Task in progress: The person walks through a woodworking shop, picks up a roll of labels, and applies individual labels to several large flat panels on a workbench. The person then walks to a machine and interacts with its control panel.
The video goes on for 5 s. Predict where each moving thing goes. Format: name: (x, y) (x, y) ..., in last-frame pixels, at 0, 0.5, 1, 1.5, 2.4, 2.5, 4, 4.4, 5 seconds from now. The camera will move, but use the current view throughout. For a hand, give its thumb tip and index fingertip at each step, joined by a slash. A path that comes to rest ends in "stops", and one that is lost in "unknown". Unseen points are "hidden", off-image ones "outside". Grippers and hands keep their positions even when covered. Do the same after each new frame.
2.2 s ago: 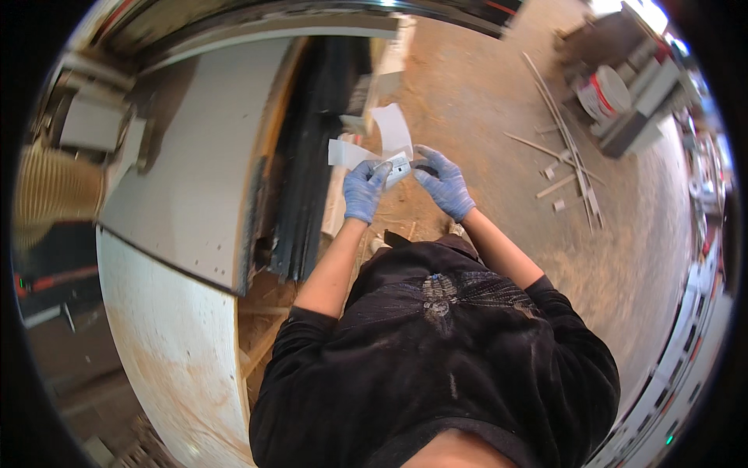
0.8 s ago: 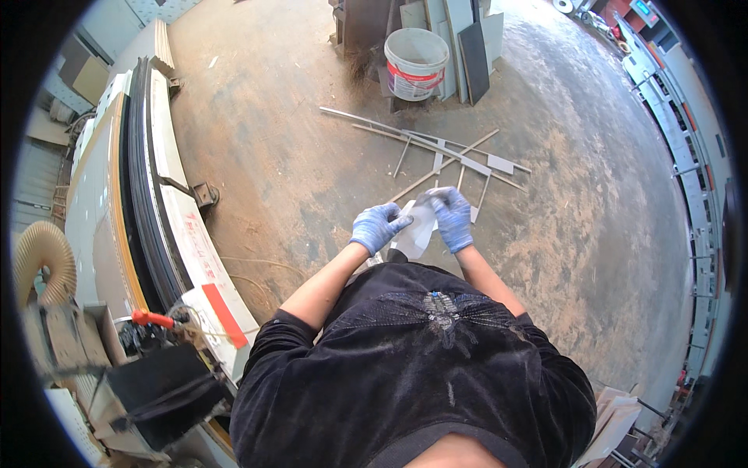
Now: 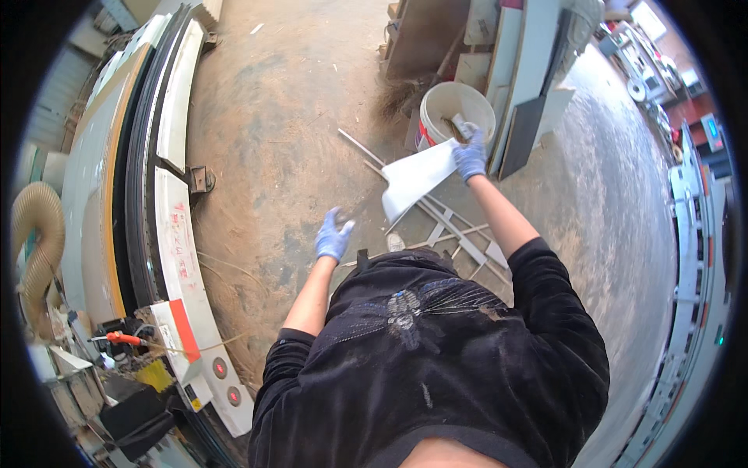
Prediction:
white label backing paper strip: (417, 177) (471, 111) hidden hidden hidden hidden hidden hidden hidden
small white printed label: (463, 126) (499, 91) (429, 148) (355, 214) (310, 270) (310, 270) (311, 263) (281, 220) (243, 209)
left hand: (351, 226)/(336, 211) (334, 344)/(325, 350) (340, 291)/(325, 295) (332, 337)/(326, 342) (342, 357)/(342, 362) (343, 358)/(342, 363) (333, 357)/(332, 361) (294, 324)/(295, 329) (206, 303)/(202, 307)
right hand: (455, 144)/(466, 126) (488, 98)/(503, 91) (441, 156)/(440, 147) (357, 209)/(357, 206) (305, 267)/(304, 268) (306, 268)/(305, 268) (309, 258)/(309, 258) (277, 214)/(278, 215) (242, 203)/(243, 204)

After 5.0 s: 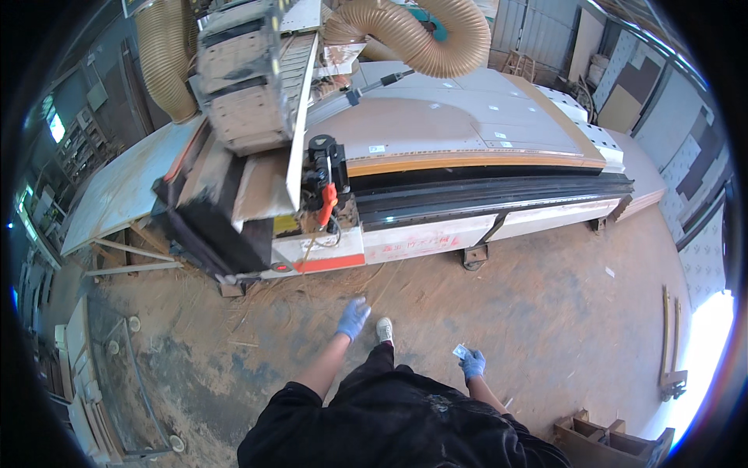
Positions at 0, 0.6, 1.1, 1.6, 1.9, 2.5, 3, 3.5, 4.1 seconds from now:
small white printed label: (460, 351) (443, 217) (406, 126) (384, 106) (372, 99) (368, 85) (368, 88) (380, 86) (391, 94)
left hand: (368, 311)/(363, 301) (368, 158)/(361, 146) (389, 117)/(376, 101) (377, 105)/(368, 94) (398, 92)/(385, 87) (414, 89)/(407, 87) (408, 82)/(404, 82) (397, 94)/(391, 94) (404, 184)/(389, 182)
right hand: (466, 351)/(465, 350) (451, 222)/(448, 222) (412, 134)/(411, 133) (387, 116)/(387, 114) (373, 109)/(373, 107) (366, 97)/(366, 93) (368, 91)/(370, 87) (369, 107)/(372, 97) (407, 146)/(407, 134)

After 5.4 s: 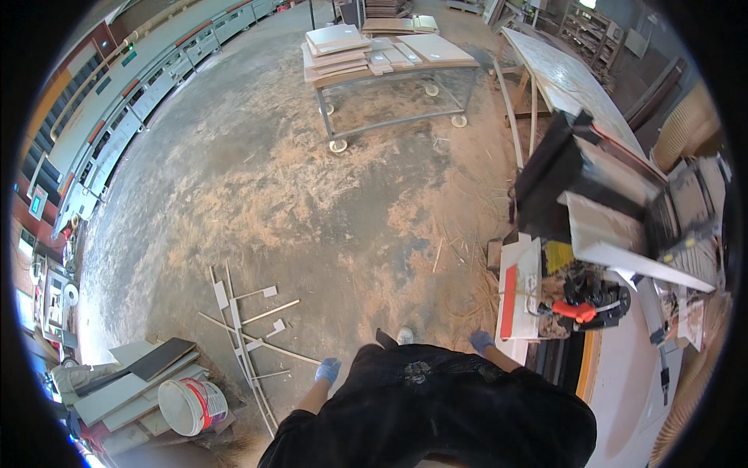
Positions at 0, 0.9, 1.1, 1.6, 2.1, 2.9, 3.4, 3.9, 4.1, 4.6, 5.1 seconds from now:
left hand: (343, 364)/(339, 360) (305, 237)/(306, 235) (326, 210)/(330, 207) (379, 160)/(377, 163) (388, 118)/(386, 122) (437, 100)/(434, 102) (453, 97)/(449, 98) (468, 94)/(470, 95) (470, 96)/(472, 97) (501, 93)/(500, 95) (494, 85)/(491, 88)
right hand: (468, 340)/(469, 339) (412, 233)/(416, 237) (428, 233)/(429, 237) (441, 186)/(443, 192) (456, 165)/(456, 170) (491, 146)/(487, 150) (501, 143)/(498, 146) (506, 135)/(504, 141) (516, 117)/(514, 123) (534, 81)/(533, 83) (528, 70)/(529, 70)

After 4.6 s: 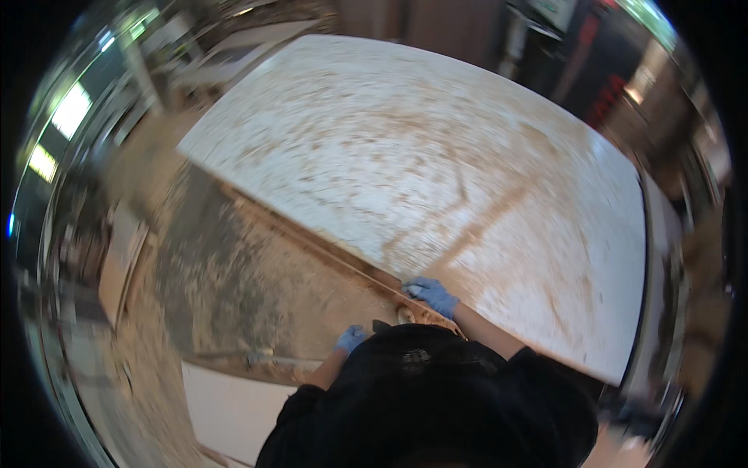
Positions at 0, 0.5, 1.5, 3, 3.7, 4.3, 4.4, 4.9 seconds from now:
left hand: (363, 332)/(358, 328) (328, 323)/(325, 324) (232, 298)/(235, 302) (189, 405)/(197, 404) outside outside outside outside
right hand: (411, 289)/(404, 286) (344, 250)/(338, 240) (198, 202)/(193, 194) (137, 406)/(138, 406) (152, 429)/(152, 424) outside outside outside

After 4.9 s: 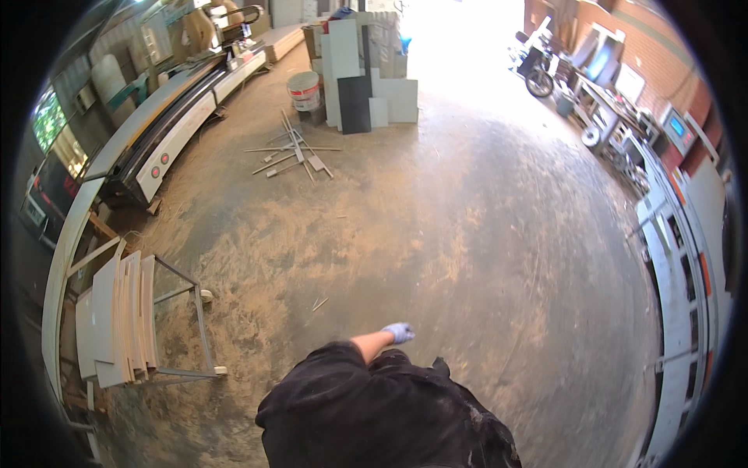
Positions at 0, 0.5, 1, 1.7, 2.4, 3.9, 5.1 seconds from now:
left hand: (412, 336)/(410, 332) (422, 286)/(415, 287) (521, 202)/(516, 203) (531, 169)/(525, 172) (564, 155)/(560, 158) (588, 129)/(585, 130) (636, 150)/(635, 152)
right hand: (475, 420)/(475, 424) (532, 291)/(532, 292) (546, 324)/(544, 330) (580, 213)/(579, 217) (602, 177)/(601, 181) (614, 129)/(613, 130) (649, 141)/(649, 142)

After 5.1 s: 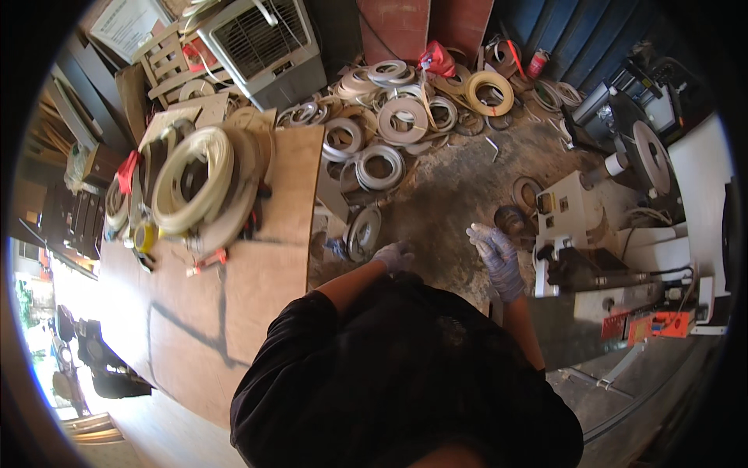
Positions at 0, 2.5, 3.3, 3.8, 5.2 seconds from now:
left hand: (411, 257)/(407, 250) outside (427, 75)/(440, 77) (414, 10)/(412, 1) outside
right hand: (480, 245)/(475, 229) (417, 23)/(423, 28) (429, 96)/(432, 107) (443, 112)/(448, 117) (417, 43)/(423, 50)

